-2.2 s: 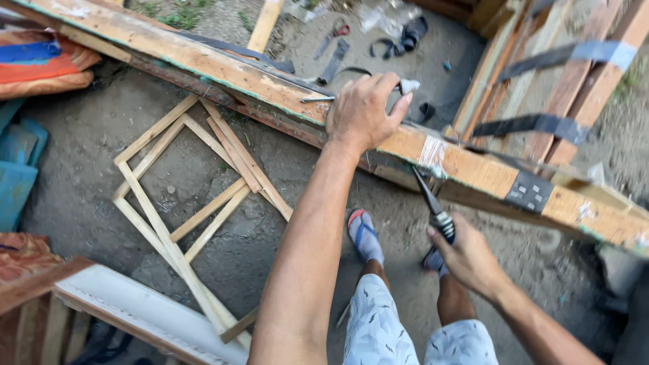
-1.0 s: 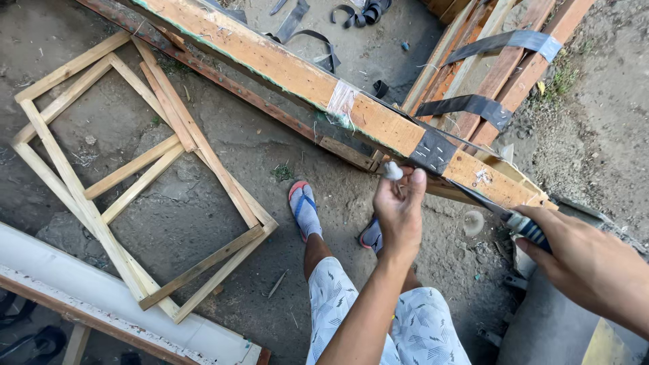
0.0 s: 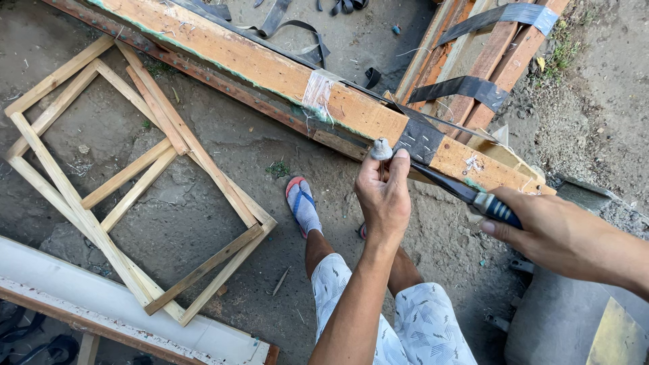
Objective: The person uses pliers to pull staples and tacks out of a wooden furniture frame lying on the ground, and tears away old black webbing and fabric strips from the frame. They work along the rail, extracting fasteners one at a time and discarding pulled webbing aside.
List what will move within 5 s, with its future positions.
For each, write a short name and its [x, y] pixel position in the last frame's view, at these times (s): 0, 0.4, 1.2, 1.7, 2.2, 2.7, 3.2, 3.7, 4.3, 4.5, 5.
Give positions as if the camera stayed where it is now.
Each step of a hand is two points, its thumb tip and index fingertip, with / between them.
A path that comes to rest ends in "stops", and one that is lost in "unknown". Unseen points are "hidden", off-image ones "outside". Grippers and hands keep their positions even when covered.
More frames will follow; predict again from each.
blue-handled needle-nose pliers: [481, 201] [468, 198] [479, 187] [470, 191] [476, 186] [470, 187] [479, 178] [474, 178] [489, 153] [489, 164] [488, 119]
gray-handled flathead screwdriver: [381, 154] [383, 153] [426, 179] [413, 187] [440, 182] [426, 206] [465, 186] [431, 207] [387, 164] [387, 165] [411, 186]
left hand: [402, 153]/[405, 158] [399, 150]/[406, 160] [453, 178]/[462, 190] [446, 186]/[451, 195] [464, 176]/[479, 175] [449, 194]/[456, 217] [492, 180]/[494, 197] [456, 195]/[444, 224] [416, 166]/[414, 171] [416, 169]/[414, 174] [435, 190]/[438, 196]
right hand: [484, 226]/[498, 217] [466, 227]/[487, 217] [482, 199]/[485, 204] [488, 205]/[491, 224] [489, 235]/[499, 178] [484, 220]/[491, 196] [499, 207]/[495, 204] [508, 213]/[496, 173] [549, 166]/[550, 144] [552, 181]/[533, 156] [543, 100]/[542, 78]

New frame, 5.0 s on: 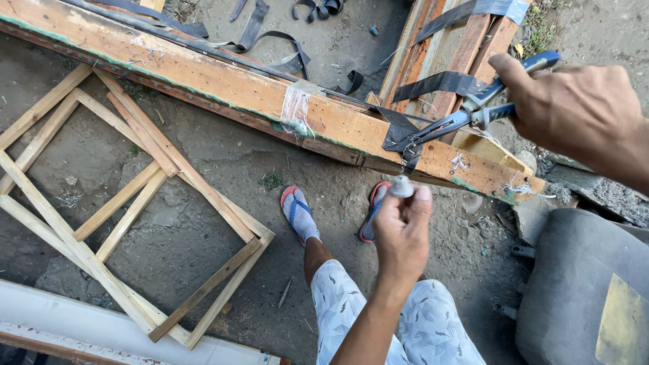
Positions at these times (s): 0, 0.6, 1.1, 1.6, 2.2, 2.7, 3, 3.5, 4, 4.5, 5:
blue-handled needle-nose pliers: [471, 115] [552, 201] [448, 229] [443, 239] [477, 234] [480, 256] [466, 271] [447, 289] [452, 285] [449, 286] [361, 246]
gray-handled flathead screwdriver: [402, 190] [318, 173] [350, 117] [401, 103] [513, 79] [432, 193] [409, 223] [398, 252] [398, 249] [398, 250] [358, 213]
left hand: [426, 192]/[429, 198] [346, 175]/[362, 160] [376, 130]/[398, 134] [420, 126]/[444, 133] [512, 100]/[515, 103] [486, 246]/[459, 234] [458, 272]/[430, 265] [390, 212]/[407, 211] [392, 212]/[403, 202] [394, 210]/[403, 198] [368, 189]/[369, 204]
right hand: [523, 92]/[520, 70] [543, 217]/[547, 202] [448, 257]/[447, 249] [430, 274]/[430, 275] [459, 259]/[452, 237] [486, 253]/[473, 238] [440, 290]/[432, 281] [408, 304]/[414, 288] [409, 299]/[414, 282] [408, 300]/[411, 283] [337, 252]/[345, 246]

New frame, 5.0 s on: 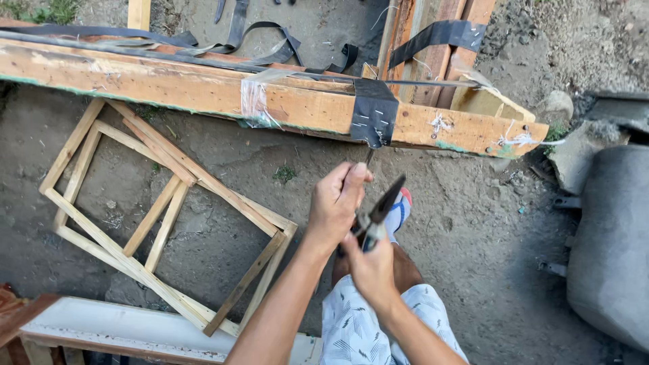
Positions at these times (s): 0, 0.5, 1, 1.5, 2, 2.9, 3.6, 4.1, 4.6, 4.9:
blue-handled needle-nose pliers: [371, 225] [420, 261] [410, 258] [419, 245] [422, 264] [407, 212] [454, 165] [401, 197] [481, 127] [520, 120]
gray-handled flathead screwdriver: [361, 193] [385, 212] [377, 208] [388, 208] [385, 210] [379, 188] [356, 199] [364, 193] [337, 174] [354, 128]
left hand: [364, 166]/[371, 181] [380, 186]/[398, 200] [376, 177]/[392, 193] [383, 174]/[395, 203] [376, 180]/[391, 212] [373, 155]/[380, 184] [350, 191]/[359, 221] [381, 176]/[394, 176] [372, 159]/[350, 145] [388, 127]/[378, 106]
right hand: [347, 236]/[356, 228] [378, 270]/[386, 259] [380, 251]/[389, 249] [385, 238]/[391, 234] [387, 270]/[392, 263] [391, 214]/[397, 204] [445, 187]/[467, 174] [419, 190]/[401, 217] [490, 164]/[512, 154] [545, 117]/[533, 88]

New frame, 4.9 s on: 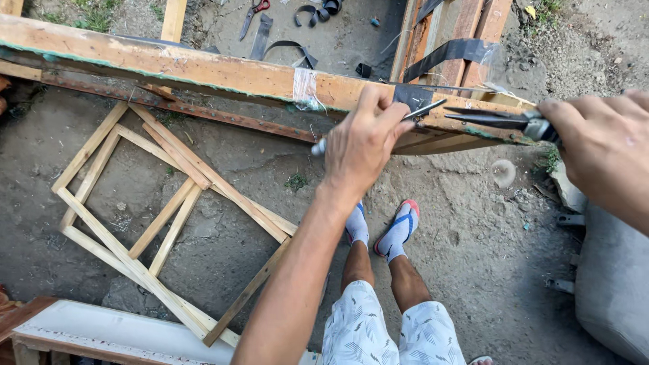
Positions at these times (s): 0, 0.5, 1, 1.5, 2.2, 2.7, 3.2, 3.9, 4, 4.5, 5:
blue-handled needle-nose pliers: [529, 125] [481, 112] [485, 118] [525, 85] [473, 134] [473, 132] [585, 159] [490, 171] [496, 177] [463, 193] [434, 196]
gray-handled flathead screwdriver: [380, 126] [380, 94] [378, 89] [362, 69] [366, 70] [365, 75] [358, 77] [357, 70] [359, 70] stops
left hand: [411, 126]/[403, 107] [408, 97]/[396, 95] [409, 84]/[395, 80] [396, 61]/[378, 67] [397, 61]/[379, 69] [395, 65]/[376, 73] [391, 62]/[374, 72] [389, 53]/[370, 67] [392, 54]/[372, 68] [395, 56]/[375, 70] [395, 59]/[375, 72]
right hand: [553, 122]/[541, 96] [522, 114]/[513, 94] [478, 154]/[506, 151] [507, 102]/[513, 72] [492, 143]/[500, 122] [473, 159]/[510, 163] [577, 188]/[572, 173] [495, 196]/[518, 204] [492, 199]/[513, 207] [467, 220]/[451, 236] [424, 221]/[406, 230]

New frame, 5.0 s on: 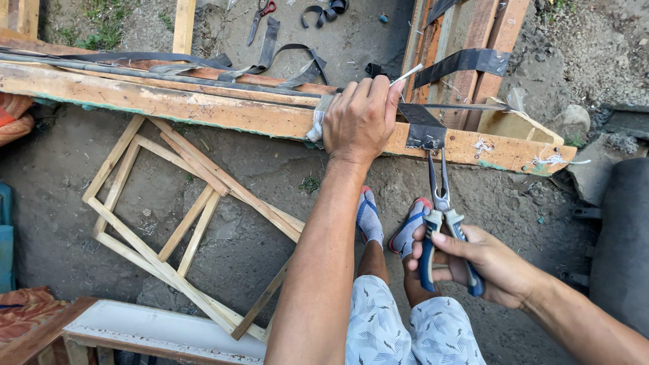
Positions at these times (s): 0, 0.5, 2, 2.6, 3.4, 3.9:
blue-handled needle-nose pliers: [442, 212] [423, 199] [442, 236] [457, 247] [427, 236] [476, 253]
gray-handled flathead screwdriver: [369, 99] [369, 99] [385, 163] [418, 214] [409, 193] [430, 220]
left hand: [402, 84]/[383, 96] [402, 84]/[382, 97] [395, 154]/[402, 138] [419, 179]/[431, 182] [405, 167]/[417, 181] [416, 161]/[429, 175]
right hand: [433, 236]/[416, 244] [410, 188]/[417, 196] [423, 238]/[420, 233] [428, 265]/[430, 255] [404, 244]/[411, 241] [430, 258]/[434, 251]

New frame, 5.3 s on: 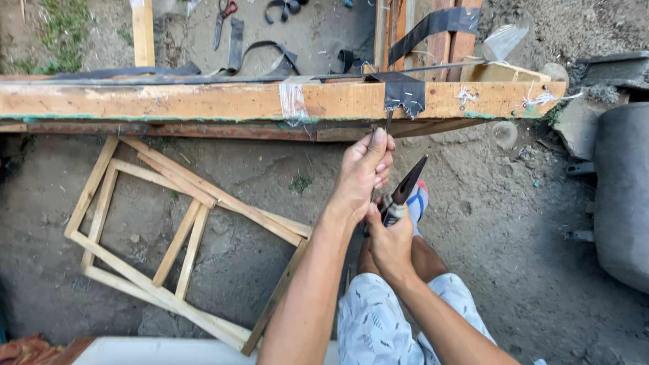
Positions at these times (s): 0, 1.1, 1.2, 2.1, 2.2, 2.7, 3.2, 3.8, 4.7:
blue-handled needle-nose pliers: [396, 207] [407, 199] [414, 192] [406, 168] [401, 180] [394, 172] [411, 189] [411, 178] [413, 183]
gray-handled flathead screwdriver: [381, 167] [371, 156] [358, 160] [353, 172] [352, 172] [355, 173] [360, 175] [360, 180] [371, 171]
left hand: [379, 132]/[390, 150] [363, 146]/[378, 166] [352, 152]/[368, 172] [350, 165]/[365, 185] [349, 165]/[364, 185] [348, 168]/[363, 187] [353, 173]/[369, 192] [356, 172]/[371, 193] [373, 169]/[386, 175]
right hand: [376, 209]/[385, 209] [385, 207]/[385, 193] [391, 208]/[389, 196] [387, 174]/[393, 171] [383, 193]/[377, 185] [380, 172]/[383, 191] [389, 200]/[378, 191] [401, 182]/[387, 191] [399, 190]/[386, 195]

